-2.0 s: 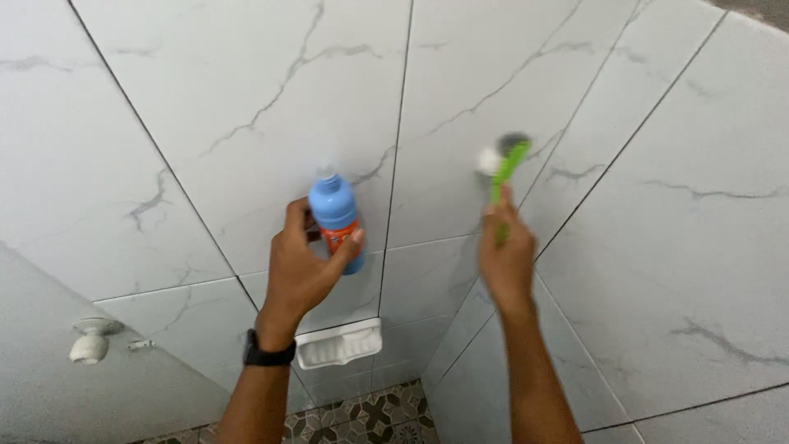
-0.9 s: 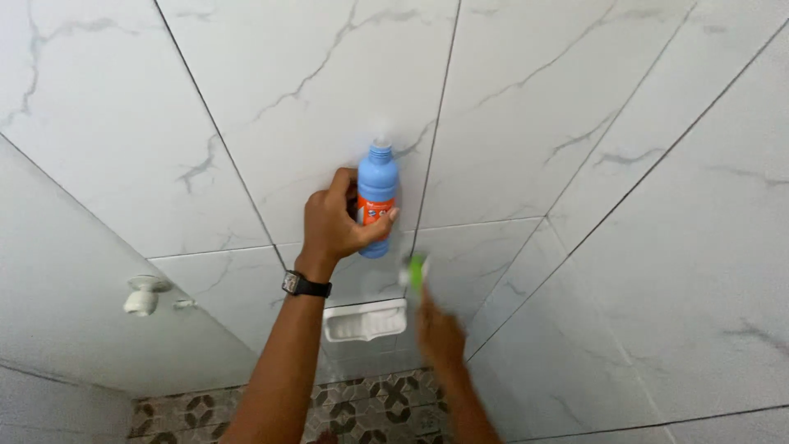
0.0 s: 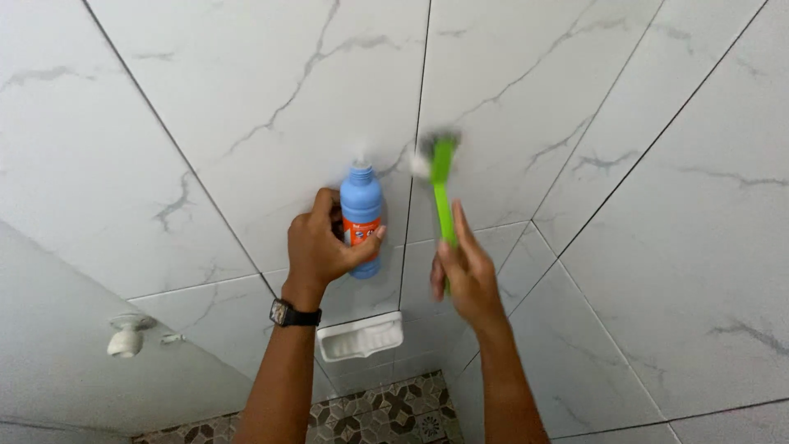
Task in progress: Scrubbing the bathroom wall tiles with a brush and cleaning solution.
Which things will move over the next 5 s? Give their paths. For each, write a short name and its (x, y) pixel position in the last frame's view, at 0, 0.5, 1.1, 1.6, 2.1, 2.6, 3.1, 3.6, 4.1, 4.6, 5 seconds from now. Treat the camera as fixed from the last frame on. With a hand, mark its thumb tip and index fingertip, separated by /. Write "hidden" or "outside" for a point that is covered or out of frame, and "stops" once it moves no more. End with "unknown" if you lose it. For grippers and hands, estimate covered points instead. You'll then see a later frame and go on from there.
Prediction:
blue cleaner bottle with orange label: (361, 218) (362, 220) (360, 212) (362, 216) (365, 219) (367, 276) (369, 280) (362, 281) (338, 278) (318, 282) (363, 280)
green scrub brush: (441, 189) (419, 279) (410, 290) (427, 227) (442, 177) (426, 295) (457, 245) (489, 143) (489, 210) (472, 290) (569, 140)
left hand: (384, 227)/(348, 203) (381, 228)/(345, 201) (381, 226)/(345, 205) (383, 228)/(349, 204) (385, 232)/(354, 206) (383, 281)/(364, 257) (381, 289)/(367, 266) (372, 284)/(361, 261) (344, 279)/(336, 258) (320, 280)/(317, 265) (370, 283)/(366, 263)
right hand: (442, 243)/(458, 203) (422, 312)/(430, 282) (411, 330)/(416, 300) (427, 270)/(437, 240) (440, 224)/(452, 188) (426, 327)/(433, 302) (454, 281)/(466, 254) (485, 194)/(497, 157) (493, 246)/(499, 220) (474, 322)/(481, 299) (555, 204)/(575, 176)

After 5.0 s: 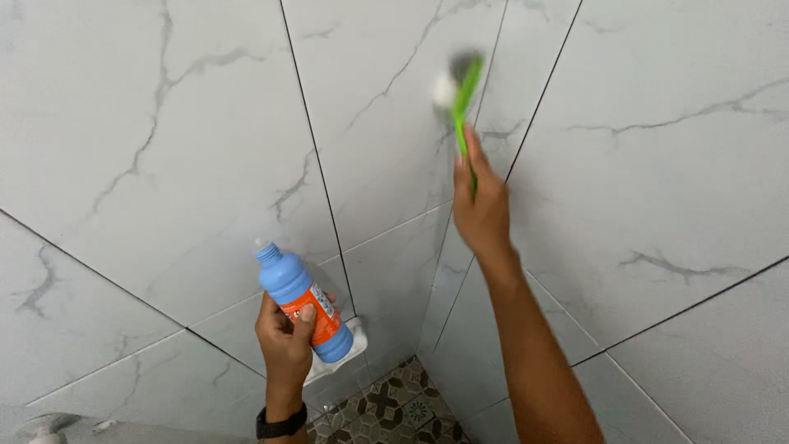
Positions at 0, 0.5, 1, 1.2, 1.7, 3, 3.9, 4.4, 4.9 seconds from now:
blue cleaner bottle with orange label: (303, 302) (306, 305) (306, 310) (307, 321) (311, 321) (320, 327) (321, 294) (328, 296) (322, 312)
green scrub brush: (461, 117) (463, 201) (446, 242) (435, 254) (441, 224) (444, 190) (402, 272) (391, 234) (357, 189)
left hand: (310, 304)/(302, 284) (307, 300)/(305, 286) (304, 308)/(308, 294) (305, 313)/(309, 301) (307, 316)/(311, 304) (325, 324)/(323, 305) (328, 295)/(323, 279) (341, 298)/(327, 281) (334, 316)/(325, 297)
right hand: (465, 179)/(475, 149) (465, 225)/(471, 204) (452, 261)/(458, 238) (438, 278)/(442, 258) (448, 256)/(452, 232) (446, 223)/(450, 194) (411, 304)/(408, 275) (397, 267)/(400, 234) (358, 232)/(364, 190)

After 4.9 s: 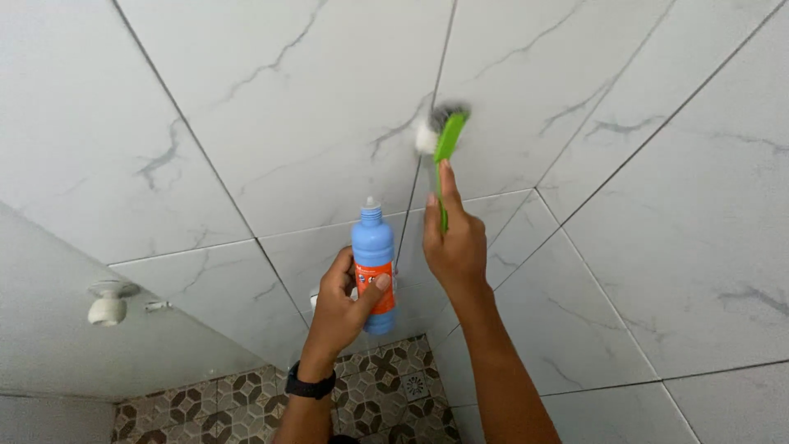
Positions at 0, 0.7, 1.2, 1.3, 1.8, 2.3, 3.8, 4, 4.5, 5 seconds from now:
blue cleaner bottle with orange label: (374, 269) (361, 279) (346, 285) (349, 278) (355, 282) (355, 275) (339, 267) (344, 274) (352, 268) (346, 278)
green scrub brush: (444, 155) (441, 114) (450, 166) (460, 115) (415, 258) (428, 206) (423, 250) (436, 192) (420, 245) (446, 141)
left hand: (386, 277)/(379, 256) (375, 284)/(369, 264) (356, 283)/(353, 263) (358, 280)/(355, 261) (364, 280)/(360, 256) (361, 278)/(361, 259) (344, 271)/(344, 256) (351, 277)/(349, 257) (359, 273)/(357, 252) (354, 282)/(354, 263)
right hand: (431, 200)/(450, 158) (432, 168)/(451, 118) (441, 209)/(458, 170) (446, 173)/(467, 128) (413, 289)/(422, 259) (421, 245)/(435, 208) (420, 280)/(429, 251) (435, 228)/(445, 195) (415, 275)/(427, 244) (441, 181)/(455, 148)

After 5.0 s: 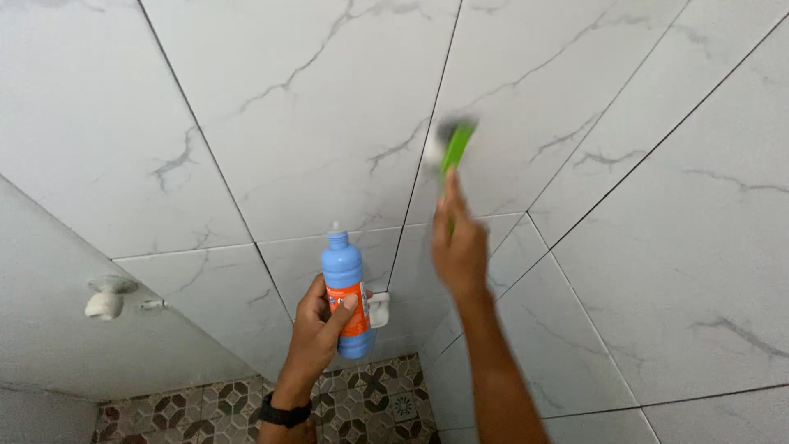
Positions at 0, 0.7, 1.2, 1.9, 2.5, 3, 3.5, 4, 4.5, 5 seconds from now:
blue cleaner bottle with orange label: (345, 294) (324, 298) (355, 299) (356, 296) (344, 299) (345, 292) (357, 297) (395, 295) (389, 246) (383, 173)
green scrub brush: (450, 165) (471, 181) (512, 139) (522, 125) (527, 149) (473, 258) (514, 220) (618, 111) (519, 219) (646, 58)
left hand: (353, 298)/(354, 279) (331, 298)/(333, 281) (360, 299)/(363, 280) (365, 296)/(368, 279) (348, 298)/(352, 281) (349, 286)/(353, 271) (361, 297)/(362, 282) (399, 294)/(402, 278) (400, 257)/(392, 224) (402, 181)/(392, 155)
right hand: (443, 203)/(459, 172) (461, 217)/(473, 188) (499, 185)/(513, 154) (505, 166)/(526, 130) (517, 181)/(531, 155) (471, 286)/(480, 263) (505, 248)/(520, 224) (584, 158)/(615, 133) (509, 243)/(523, 221) (620, 106)/(647, 67)

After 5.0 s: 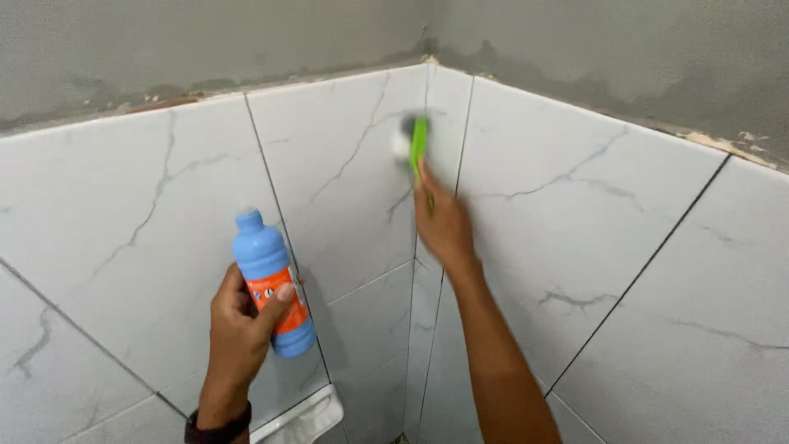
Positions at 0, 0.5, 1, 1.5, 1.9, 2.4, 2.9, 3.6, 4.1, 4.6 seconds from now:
blue cleaner bottle with orange label: (272, 284) (238, 205) (210, 133) (195, 152) (197, 160) (187, 164) (191, 167) (185, 159) (177, 154) (178, 154)
green scrub brush: (418, 158) (411, 113) (263, 88) (307, 212) (289, 113) (313, 246) (307, 220) (291, 147) (289, 159) (319, 295)
left hand: (287, 284)/(277, 269) (264, 209)/(231, 194) (241, 129)/(181, 94) (228, 155)/(139, 91) (234, 160)/(155, 101) (222, 162)/(155, 116) (226, 166)/(163, 122) (218, 158)/(162, 119) (211, 156)/(148, 114) (212, 159)/(155, 123)
right hand: (418, 187)/(423, 162) (406, 184)/(412, 159) (282, 141)/(270, 95) (311, 258)/(313, 216) (298, 173)/(298, 124) (323, 283)/(325, 246) (318, 263)/(318, 220) (304, 198)/(303, 150) (299, 215)/(297, 162) (329, 342)/(329, 293)

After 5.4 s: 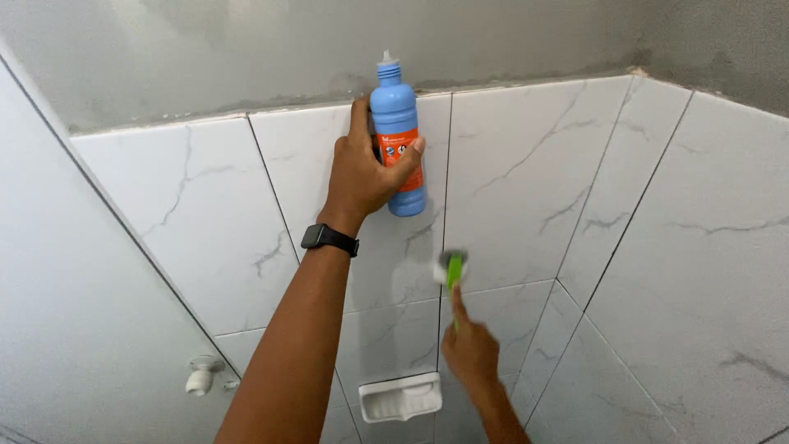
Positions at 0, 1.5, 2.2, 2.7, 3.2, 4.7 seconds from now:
blue cleaner bottle with orange label: (397, 138) (405, 147) (397, 143) (395, 138) (397, 136) (421, 142)
green scrub brush: (455, 282) (462, 243) (460, 210) (499, 111) (578, 103) (463, 172)
left hand: (424, 136)/(386, 99) (432, 152)/(397, 116) (424, 146)/(385, 109) (425, 148)/(389, 107) (427, 140)/(386, 105) (451, 151)/(412, 116)
right hand: (449, 319)/(462, 275) (462, 298)/(471, 247) (449, 239)/(465, 199) (494, 156)/(500, 114) (570, 130)/(569, 113) (471, 204)/(471, 181)

